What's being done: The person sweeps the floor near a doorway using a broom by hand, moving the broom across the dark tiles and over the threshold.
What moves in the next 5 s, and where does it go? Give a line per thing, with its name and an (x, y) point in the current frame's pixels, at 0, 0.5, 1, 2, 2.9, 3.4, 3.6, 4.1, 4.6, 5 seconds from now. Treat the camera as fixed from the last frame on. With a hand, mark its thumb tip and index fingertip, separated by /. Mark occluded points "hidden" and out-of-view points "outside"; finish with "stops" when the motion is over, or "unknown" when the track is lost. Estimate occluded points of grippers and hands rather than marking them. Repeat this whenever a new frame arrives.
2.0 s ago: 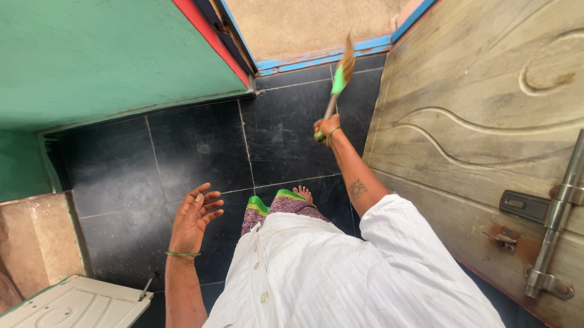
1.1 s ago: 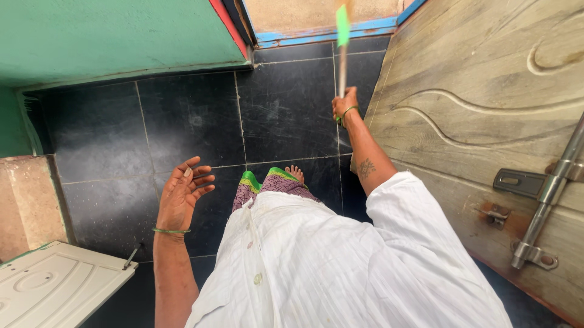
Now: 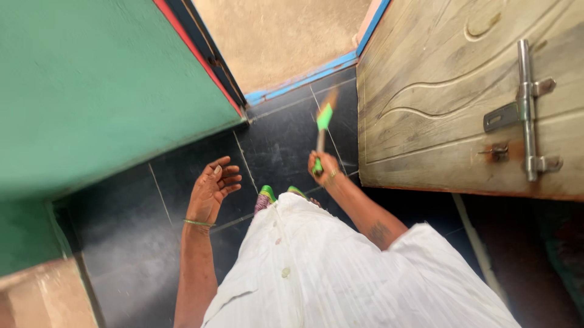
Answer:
grass broom with green and metal handle: (323, 124) (306, 150) (342, 105) (275, 161) (313, 117) (296, 141) (274, 153) (222, 191) (159, 314) (178, 268)
left hand: (218, 169)/(228, 161) (191, 172)/(202, 164) (198, 182)/(208, 173) (206, 187)/(215, 177) (213, 178)/(222, 169) (205, 192)/(214, 182) (205, 201)/(214, 192) (239, 216)/(245, 214) (201, 309)/(203, 318) (204, 325)/(208, 320)
right hand: (313, 152)/(314, 155) (304, 149)/(305, 153) (324, 146)/(327, 149) (303, 161)/(308, 161) (319, 144)/(322, 144) (293, 160)/(296, 162) (286, 172)/(288, 173) (239, 227)/(238, 226) (235, 222)/(231, 221) (201, 278)/(199, 278)

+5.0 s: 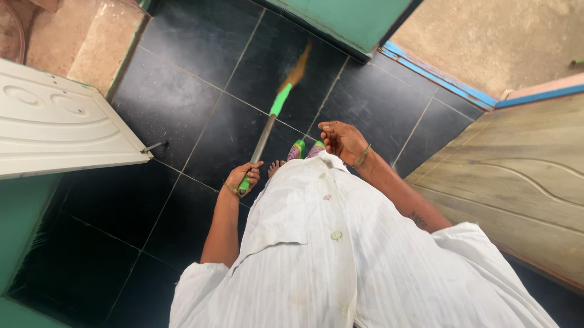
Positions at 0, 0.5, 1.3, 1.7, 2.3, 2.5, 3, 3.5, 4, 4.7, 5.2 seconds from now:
grass broom with green and metal handle: (277, 108) (175, 161) (109, 141) (109, 56) (116, 1) (92, 1) (147, 16) (144, 7) (124, 19) (189, 51) (123, 45)
left hand: (256, 165)/(260, 164) (214, 171)/(214, 174) (151, 136)/(151, 139) (143, 94)/(141, 99) (128, 70)/(129, 71) (115, 63)/(114, 65) (128, 90)/(131, 85) (142, 68)/(143, 68) (124, 83)/(119, 78) (171, 101)/(170, 104) (155, 105)/(152, 105)
right hand: (327, 127)/(321, 126) (311, 126)/(304, 126) (207, 106)/(203, 107) (176, 85)/(174, 85) (164, 68)/(163, 69) (164, 67)/(162, 67) (165, 70)/(165, 71) (176, 84)/(177, 85) (193, 99)/(195, 100) (190, 103)/(191, 104) (193, 105)/(194, 105)

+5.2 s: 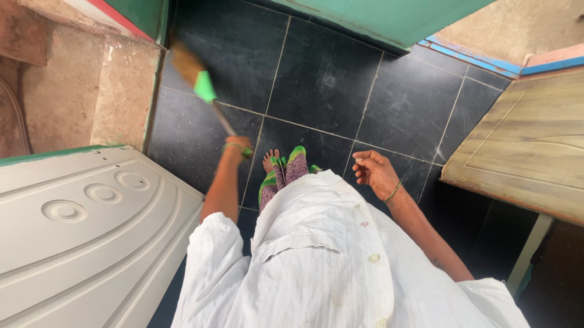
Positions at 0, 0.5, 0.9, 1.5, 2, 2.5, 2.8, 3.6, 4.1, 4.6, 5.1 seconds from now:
grass broom with green and metal handle: (207, 94) (329, 101) (264, 132) (415, 96) (380, 122) (516, 114) (494, 175) (496, 116) (472, 182) (479, 86) (464, 122)
left hand: (252, 150)/(249, 151) (305, 152)/(302, 155) (297, 170)/(298, 173) (392, 137)/(388, 138) (390, 160)/(391, 163) (469, 174)/(462, 173) (501, 202)/(490, 199) (489, 130)/(485, 128) (503, 112)/(498, 110) (507, 107)/(503, 105) (493, 104)/(492, 102)
right hand: (358, 158)/(353, 157) (373, 163)/(369, 161) (423, 178)/(418, 175) (477, 208)/(471, 204) (480, 199)/(473, 195) (482, 184)/(464, 184) (463, 190)/(463, 197) (468, 164)/(466, 161) (455, 182)/(457, 187) (448, 156)/(445, 151) (455, 154)/(453, 157)

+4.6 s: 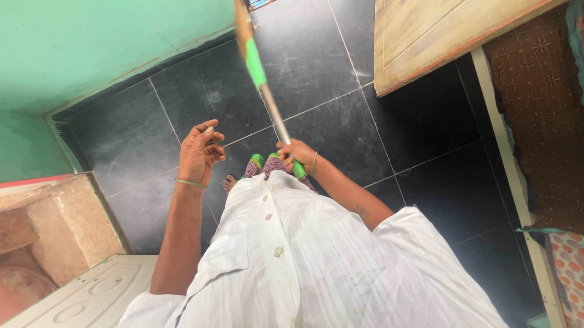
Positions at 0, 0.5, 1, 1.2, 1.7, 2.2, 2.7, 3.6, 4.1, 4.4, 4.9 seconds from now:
grass broom with green and metal handle: (258, 76) (287, 105) (262, 95) (291, 91) outside outside outside outside outside outside outside
left hand: (209, 129)/(215, 123) (198, 133)/(205, 127) (218, 93)/(223, 87) (211, 64)/(218, 58) outside outside outside outside outside outside outside
right hand: (282, 151)/(281, 145) (302, 136)/(303, 139) (295, 130)/(286, 124) (313, 108)/(316, 109) (330, 44)/(335, 31) outside outside outside outside outside outside

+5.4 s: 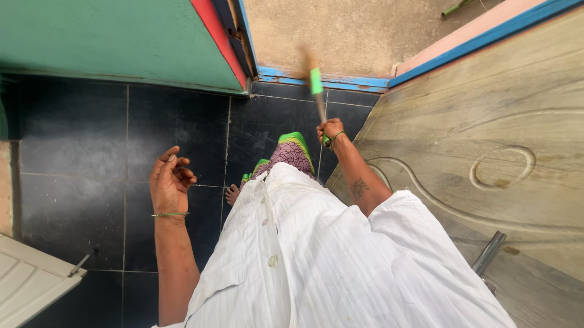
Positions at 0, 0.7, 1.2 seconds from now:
grass broom with green and metal handle: (317, 87) (290, 106) (335, 91)
left hand: (175, 157)/(179, 150) (189, 150)/(193, 143) (183, 145)/(188, 139)
right hand: (317, 127)/(321, 123) (322, 150)/(322, 143) (345, 152)/(350, 143)

